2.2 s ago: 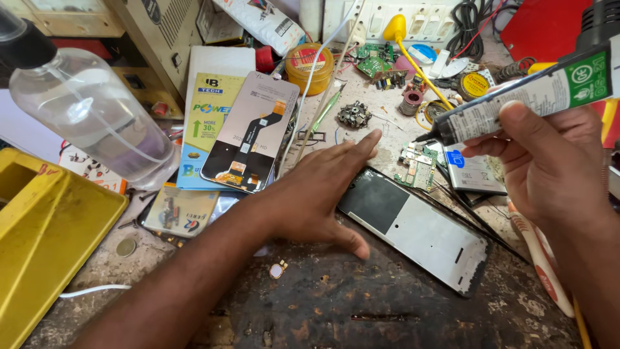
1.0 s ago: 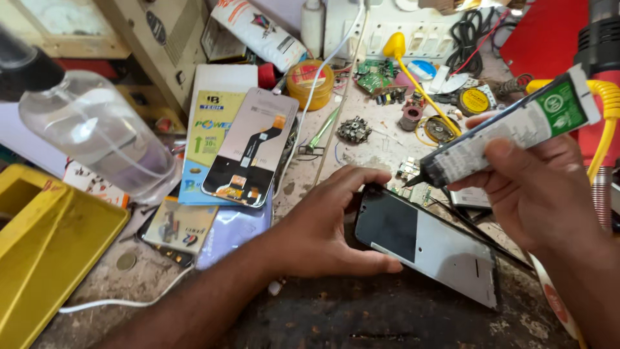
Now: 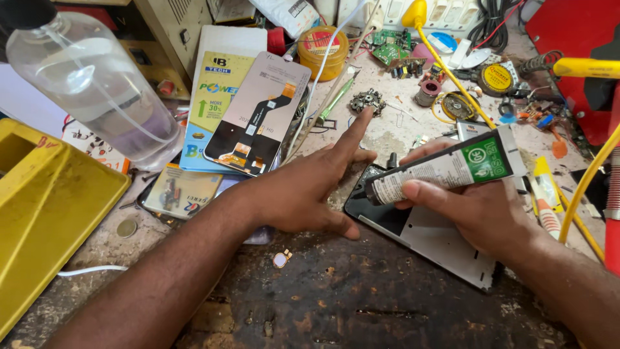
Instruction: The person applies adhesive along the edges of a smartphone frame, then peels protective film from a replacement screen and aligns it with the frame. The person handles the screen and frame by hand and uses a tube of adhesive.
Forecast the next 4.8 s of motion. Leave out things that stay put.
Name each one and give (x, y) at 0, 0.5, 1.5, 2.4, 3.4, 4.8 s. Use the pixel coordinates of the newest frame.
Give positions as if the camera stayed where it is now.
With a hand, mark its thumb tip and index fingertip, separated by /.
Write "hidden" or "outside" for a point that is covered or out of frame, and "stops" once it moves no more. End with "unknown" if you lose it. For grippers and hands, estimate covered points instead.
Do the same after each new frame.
green and white adhesive tube: (444, 169) (449, 165) (506, 138) (499, 155) (514, 126) (449, 177)
left hand: (357, 237)/(366, 103) (356, 228)/(368, 105) (370, 133)/(367, 145) (374, 141)/(365, 147) (389, 153)/(382, 161) (353, 224)/(371, 148)
right hand: (410, 188)/(410, 166) (419, 176)/(419, 171) (489, 142)/(475, 112) (462, 171)/(473, 128) (494, 135)/(498, 110) (431, 193)/(434, 200)

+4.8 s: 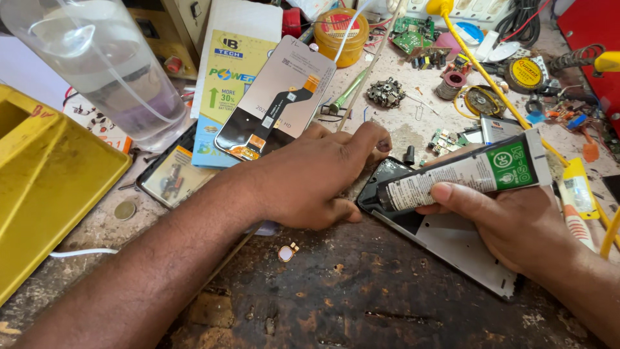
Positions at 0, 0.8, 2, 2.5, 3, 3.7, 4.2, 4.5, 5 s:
green and white adhesive tube: (461, 176) (465, 173) (472, 173) (476, 171) (480, 172) (481, 172) (486, 169) (485, 169) (489, 165)
left hand: (359, 219)/(383, 140) (363, 221)/(382, 139) (364, 220)/(381, 130) (370, 220)/(383, 131) stops
right hand: (441, 192)/(444, 201) (441, 183)/(438, 189) (450, 184)/(446, 185) (451, 186)/(448, 184) (453, 187)/(451, 188) (454, 183)/(449, 176) (459, 180)/(454, 174) (458, 181)/(454, 175) (466, 175)/(458, 170)

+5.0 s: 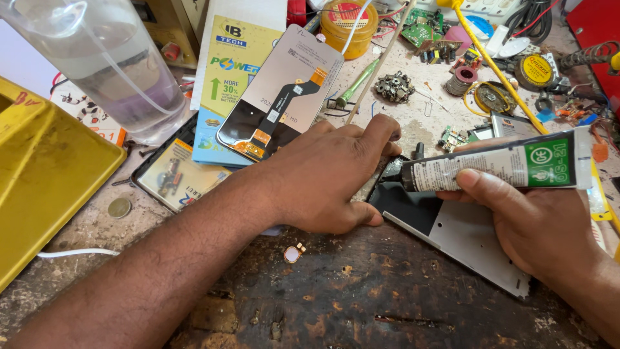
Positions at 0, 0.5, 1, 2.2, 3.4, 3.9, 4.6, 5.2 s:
green and white adhesive tube: (494, 167) (496, 167) (495, 167) (499, 161) (499, 159) (500, 159) (503, 156) (505, 153)
left hand: (376, 222)/(392, 129) (375, 222)/(388, 131) (378, 222)/(391, 131) (377, 223)/(393, 127) (376, 223)/(392, 128) (376, 224)/(393, 129) (380, 226)/(397, 128) (391, 240)/(396, 161)
right hand: (471, 177)/(462, 172) (474, 178)/(464, 171) (476, 174)/(461, 170) (482, 168)/(462, 165) (484, 164)/(463, 157) (486, 164)/(465, 155) (489, 160)/(470, 145) (492, 155)/(469, 147)

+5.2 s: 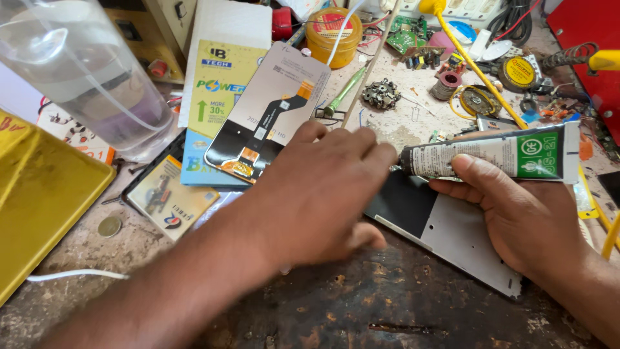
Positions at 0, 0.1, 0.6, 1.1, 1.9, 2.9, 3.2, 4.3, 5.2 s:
green and white adhesive tube: (487, 156) (489, 156) (492, 159) (493, 158) (500, 167) (498, 164) (540, 153) (594, 186) (585, 180)
black and silver smartphone frame: (442, 228) (442, 228) (443, 228) (444, 228) (444, 226) (445, 225) (439, 225) (426, 250) (424, 237)
left hand: (380, 247)/(381, 168) (398, 270)/(392, 205) (421, 271)/(415, 265) (427, 267)/(421, 265) (428, 262)/(421, 258) (429, 254)/(416, 265) (427, 269)/(415, 265) (431, 310)/(423, 295) (425, 288)/(415, 284)
right hand: (475, 159)/(452, 151) (474, 164)/(454, 150) (474, 165)/(458, 162) (479, 166)/(460, 158) (460, 175)/(466, 164) (464, 173)/(468, 159) (498, 157)/(503, 139) (575, 171)/(563, 159) (574, 174)/(557, 152)

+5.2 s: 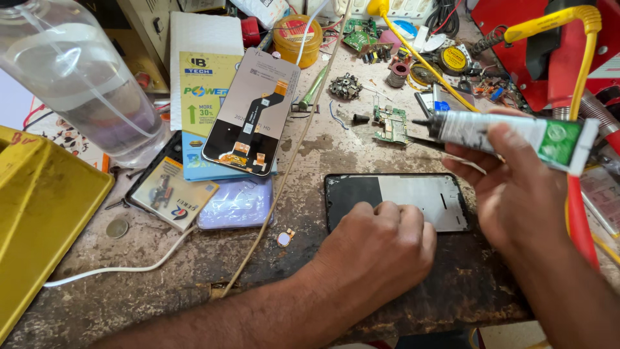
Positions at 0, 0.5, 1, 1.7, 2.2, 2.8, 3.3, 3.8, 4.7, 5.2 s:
green and white adhesive tube: (512, 136) (444, 168) (410, 178) (427, 174) (410, 184) (409, 182) (412, 186) (416, 186) (424, 186) (433, 183)
left hand: (404, 244)/(395, 242) (404, 257)/(392, 243) (408, 270)/(398, 228) (340, 266)/(298, 169) (342, 254)/(300, 169) (343, 255)/(303, 169) (345, 248)/(301, 170) stops
right hand: (503, 132)/(489, 117) (435, 169)/(429, 153) (394, 181)/(393, 185) (415, 177)/(413, 163) (394, 186)/(393, 178) (393, 185)/(393, 175) (394, 189)/(399, 171) (398, 188)/(402, 176) (405, 188)/(407, 185) (414, 185)/(417, 181)

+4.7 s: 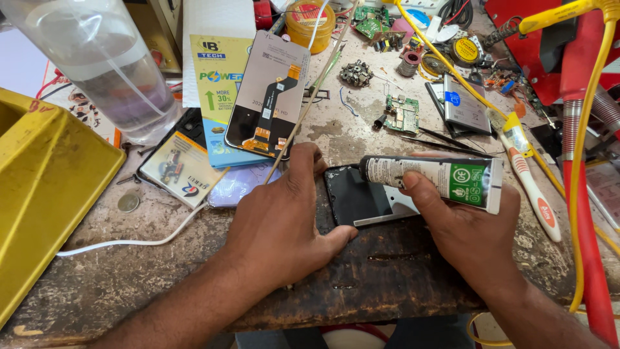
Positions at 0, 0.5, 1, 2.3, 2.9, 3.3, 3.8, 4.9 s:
green and white adhesive tube: (431, 177) (440, 176) (445, 174) (468, 172) (474, 171) (481, 171) (490, 171) (503, 167)
right hand: (412, 179)/(414, 176) (422, 176)/(424, 173) (426, 174)/(431, 173) (452, 171)/(456, 164) (457, 171)/(461, 163) (462, 167)/(468, 161) (471, 166)/(474, 161) (486, 164)/(490, 157)

